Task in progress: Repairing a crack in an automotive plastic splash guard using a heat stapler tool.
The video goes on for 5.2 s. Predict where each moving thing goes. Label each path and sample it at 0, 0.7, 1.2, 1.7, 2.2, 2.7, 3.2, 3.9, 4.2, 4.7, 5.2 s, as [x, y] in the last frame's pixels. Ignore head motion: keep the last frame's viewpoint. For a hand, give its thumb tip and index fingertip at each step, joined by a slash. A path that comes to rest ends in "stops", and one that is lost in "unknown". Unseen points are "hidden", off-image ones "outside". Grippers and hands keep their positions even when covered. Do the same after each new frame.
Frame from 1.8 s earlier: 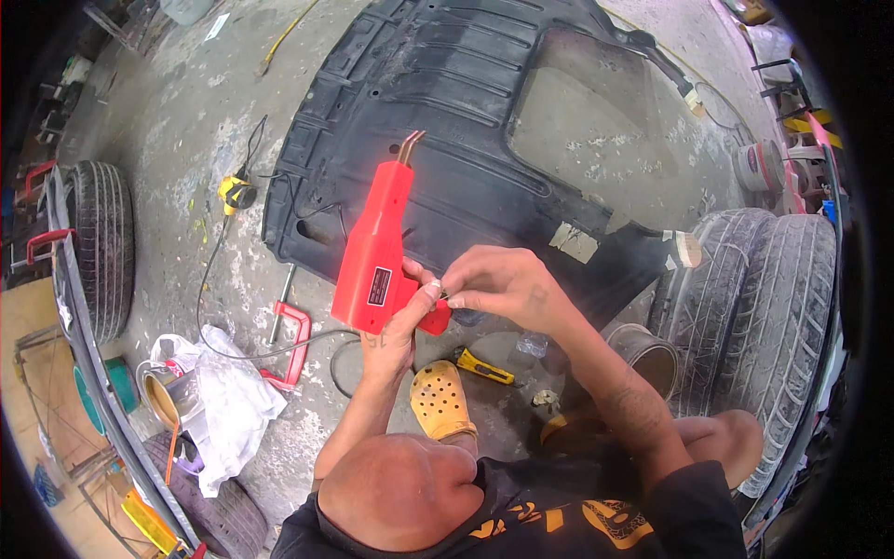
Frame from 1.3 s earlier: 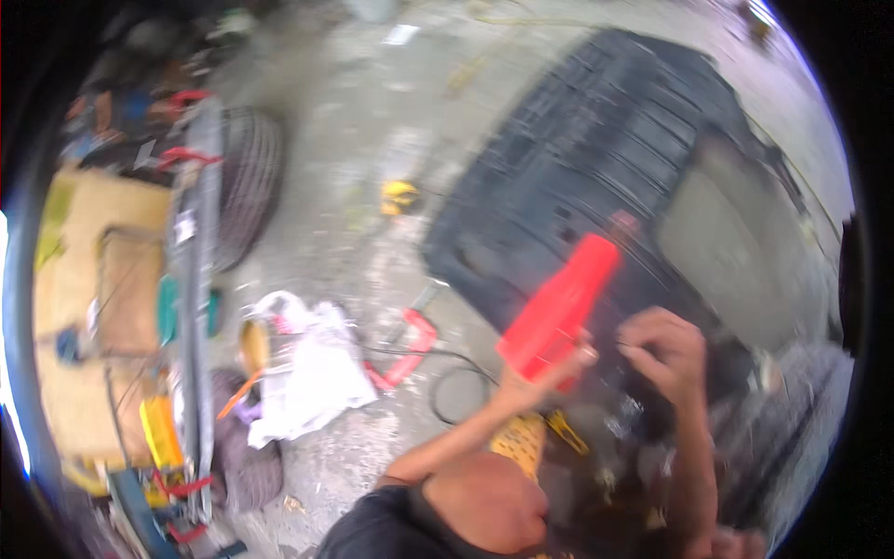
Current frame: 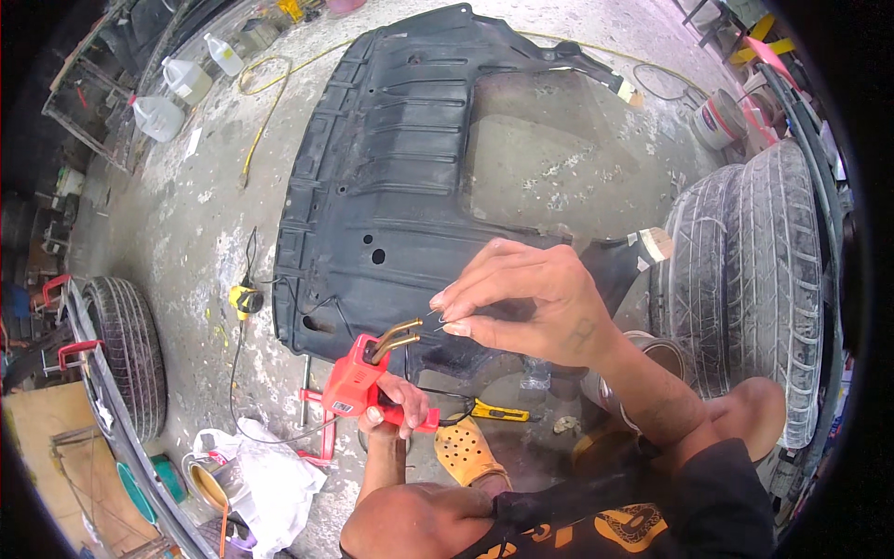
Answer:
red heat stapler gun: [358, 380] [354, 382] [349, 387] [342, 395] [348, 401] [354, 401] [414, 369] [425, 283] [436, 273] [452, 271] [443, 269]
small metal staple: [437, 321] [438, 331] [444, 330] [441, 328] [449, 324] [440, 330] [496, 268] [525, 255] [529, 258] [539, 258] [531, 259]
left hand: [372, 414]/[397, 395] [368, 417]/[392, 398] [365, 420]/[387, 396] [364, 424]/[380, 399] [373, 422]/[381, 395] [387, 427]/[388, 392] [440, 389]/[431, 375] [421, 309]/[415, 287] [415, 289]/[425, 262] [440, 284]/[442, 270] [427, 283]/[431, 260]
right hand: [464, 327]/[456, 315] [466, 338]/[453, 320] [473, 337]/[457, 320] [469, 335]/[456, 321] [473, 332]/[461, 318] [465, 341]/[453, 319] [537, 179]/[537, 178] [538, 223]/[550, 237] [538, 222]/[552, 235] [545, 238]/[544, 238] [557, 248]/[537, 237]

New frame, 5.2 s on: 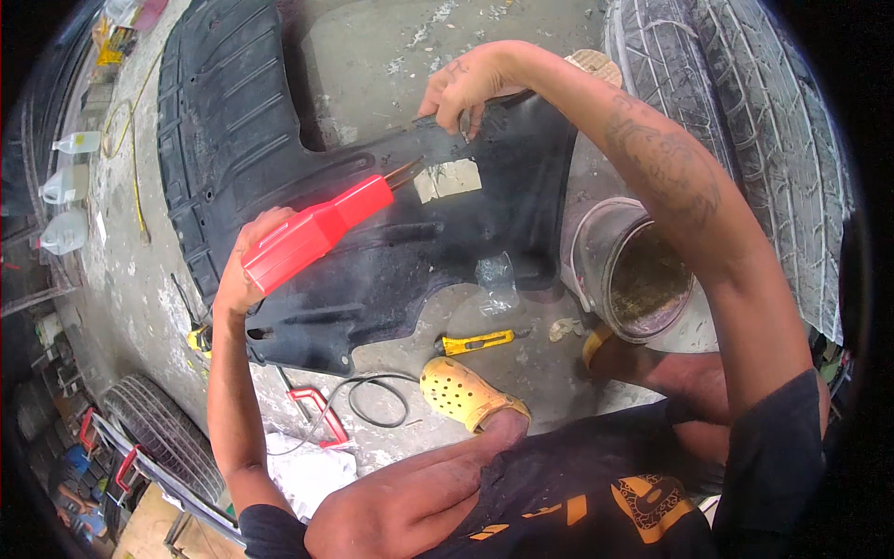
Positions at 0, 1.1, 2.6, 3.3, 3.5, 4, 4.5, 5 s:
red heat stapler gun: [316, 233] [327, 224] [332, 220] [330, 219] [332, 218] stops
small metal staple: [422, 162] [436, 156] stops
left hand: [302, 263]/[300, 230] [303, 257]/[299, 209] [306, 251]/[310, 205] [311, 248]/[310, 211] [313, 246]/[311, 209] [306, 241]/[310, 206] stops
right hand: [447, 133]/[423, 127] [452, 128]/[437, 138] [450, 128]/[438, 139] [444, 132]/[430, 123] [443, 131]/[430, 120] [434, 127]/[437, 120] stops

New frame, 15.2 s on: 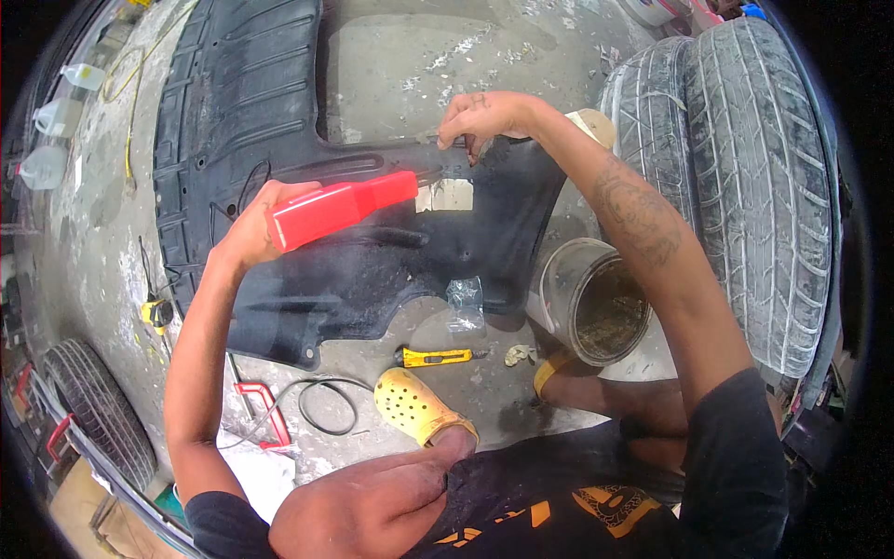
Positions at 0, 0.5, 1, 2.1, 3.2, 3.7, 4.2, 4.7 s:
left hand: [314, 220]/[312, 196] [322, 228]/[323, 208] [323, 228]/[325, 207] [324, 229]/[327, 210] [324, 229]/[322, 210] [327, 229]/[323, 213] [325, 231]/[331, 200] [324, 228]/[328, 208]
right hand: [439, 143]/[446, 138] [440, 145]/[448, 138] [442, 142]/[449, 140] [463, 163]/[451, 163] stops

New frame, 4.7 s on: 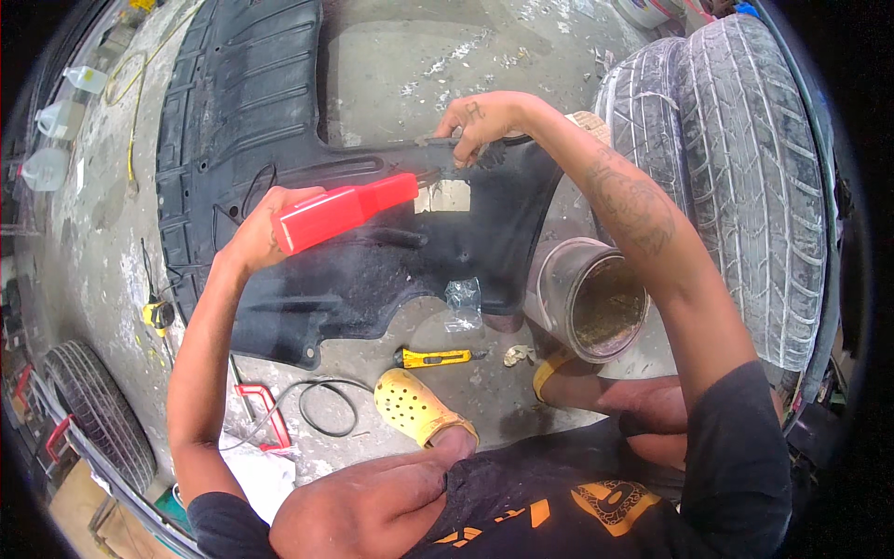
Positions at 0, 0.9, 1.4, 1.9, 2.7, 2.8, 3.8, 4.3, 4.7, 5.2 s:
red heat stapler gun: [344, 212] [342, 215] [340, 214] [305, 219] [235, 306] [268, 297] [294, 268] [286, 273] [180, 269] [175, 264]
black plastic splash guard: [298, 159] [296, 160] [297, 159] [296, 161] [287, 173] [286, 172] [292, 171] [290, 173] [275, 195] [275, 195]
left hand: [323, 229]/[327, 210] [321, 229]/[322, 211] [320, 231]/[321, 212] [286, 249]/[284, 226] [255, 353]/[245, 323] [279, 344]/[268, 313] [306, 312]/[299, 294] [302, 310]/[292, 295] [230, 283]/[218, 273] [220, 282]/[215, 277]
right hand: [458, 164]/[445, 163] [461, 168]/[442, 162] [462, 168]/[444, 165] [459, 167]/[443, 164] [466, 169]/[458, 160] [465, 169]/[458, 160] [452, 162]/[459, 158] [449, 161]/[463, 156] [424, 258]/[425, 249] [468, 315]/[464, 301]

